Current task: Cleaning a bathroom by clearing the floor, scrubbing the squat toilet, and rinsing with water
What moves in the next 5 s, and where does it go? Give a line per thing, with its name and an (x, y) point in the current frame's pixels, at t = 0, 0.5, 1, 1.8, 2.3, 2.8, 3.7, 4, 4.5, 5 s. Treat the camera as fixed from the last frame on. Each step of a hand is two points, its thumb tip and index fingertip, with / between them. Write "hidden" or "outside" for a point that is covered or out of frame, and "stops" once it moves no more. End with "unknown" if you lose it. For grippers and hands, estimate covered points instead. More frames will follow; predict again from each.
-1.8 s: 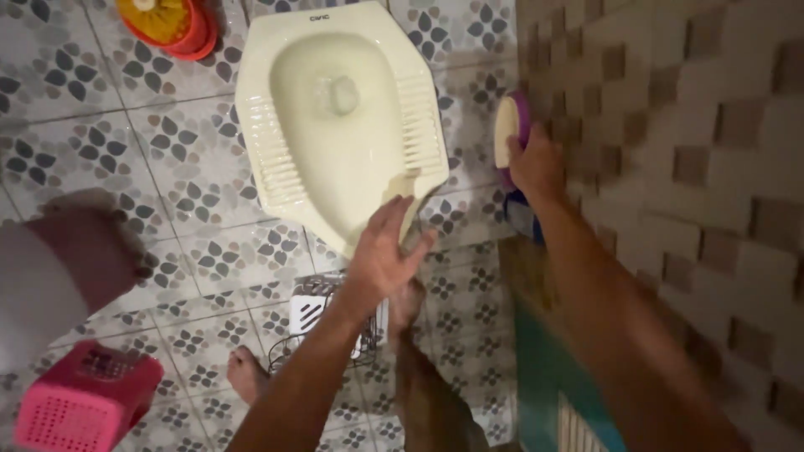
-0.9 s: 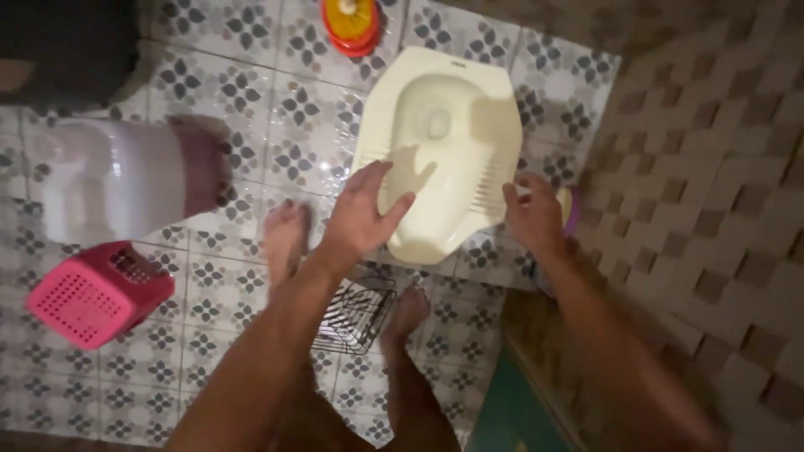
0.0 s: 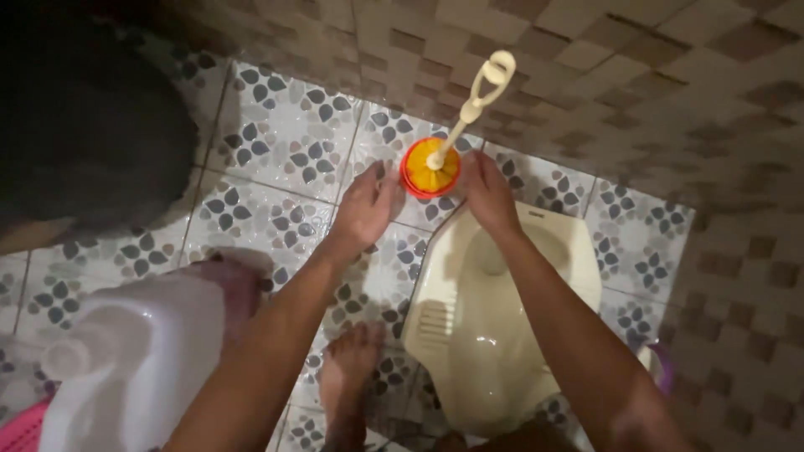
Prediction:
yellow toilet brush in orange holder: (430, 168) (421, 168) (492, 183) (667, 257) (683, 257) (668, 238) stops
left hand: (394, 174)/(381, 167) (396, 147)/(394, 145) (495, 160)/(487, 163) (684, 240)/(676, 233) (687, 239)/(676, 235) (655, 246)/(626, 234) outside outside outside outside
right hand: (466, 159)/(469, 155) (445, 144)/(439, 153) (540, 167)/(512, 172) (731, 299)/(697, 272) (729, 299)/(701, 269) (688, 306)/(664, 292) outside outside outside outside

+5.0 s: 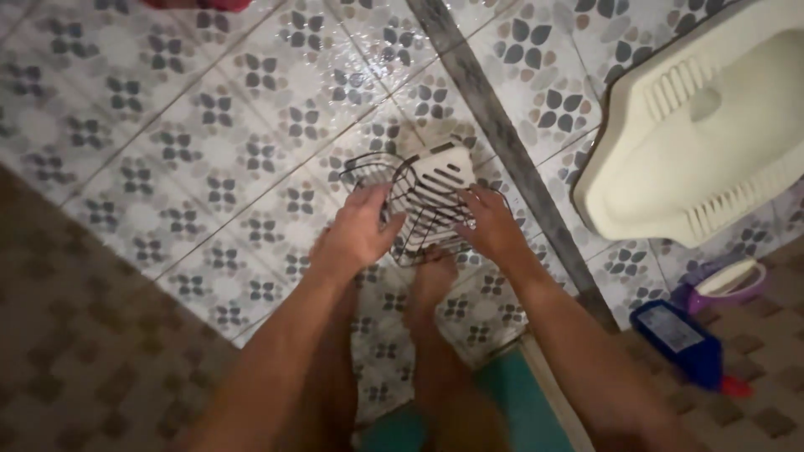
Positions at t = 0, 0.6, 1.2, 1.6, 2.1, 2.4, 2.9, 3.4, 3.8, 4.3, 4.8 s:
black wire corner rack: (421, 213) (435, 226) (415, 236) (384, 250) outside hidden hidden hidden hidden hidden hidden
white plastic slotted basket: (437, 186) (439, 188) (430, 201) (421, 187) hidden hidden hidden hidden hidden hidden hidden
left hand: (404, 217)/(390, 185) (402, 207)/(410, 160) (390, 232)/(397, 202) (292, 284)/(306, 250) unknown
right hand: (456, 225)/(461, 189) (449, 177)/(459, 140) (450, 196)/(446, 170) (466, 238)/(482, 191) unknown

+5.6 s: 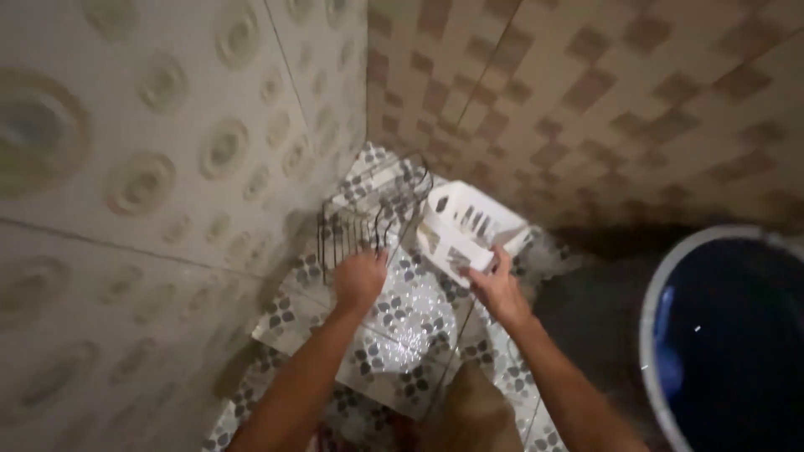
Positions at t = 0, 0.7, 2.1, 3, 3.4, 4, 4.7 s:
black wire corner rack: (371, 213) (354, 226) (362, 214) (363, 218) (362, 222) (368, 218) (368, 218)
white plastic slotted basket: (470, 232) (472, 236) (463, 226) (441, 208) (433, 203) stops
left hand: (385, 255)/(374, 275) (413, 252)/(412, 259) (389, 276)/(375, 262) (383, 273)/(377, 269) (380, 288)/(373, 279) (387, 277)/(367, 247) (388, 405)/(359, 341)
right hand: (473, 291)/(465, 275) (471, 285)/(490, 271) (456, 280)/(467, 268) (449, 266)/(447, 262) (437, 265)/(437, 264) (452, 270)/(449, 256) outside/(660, 393)

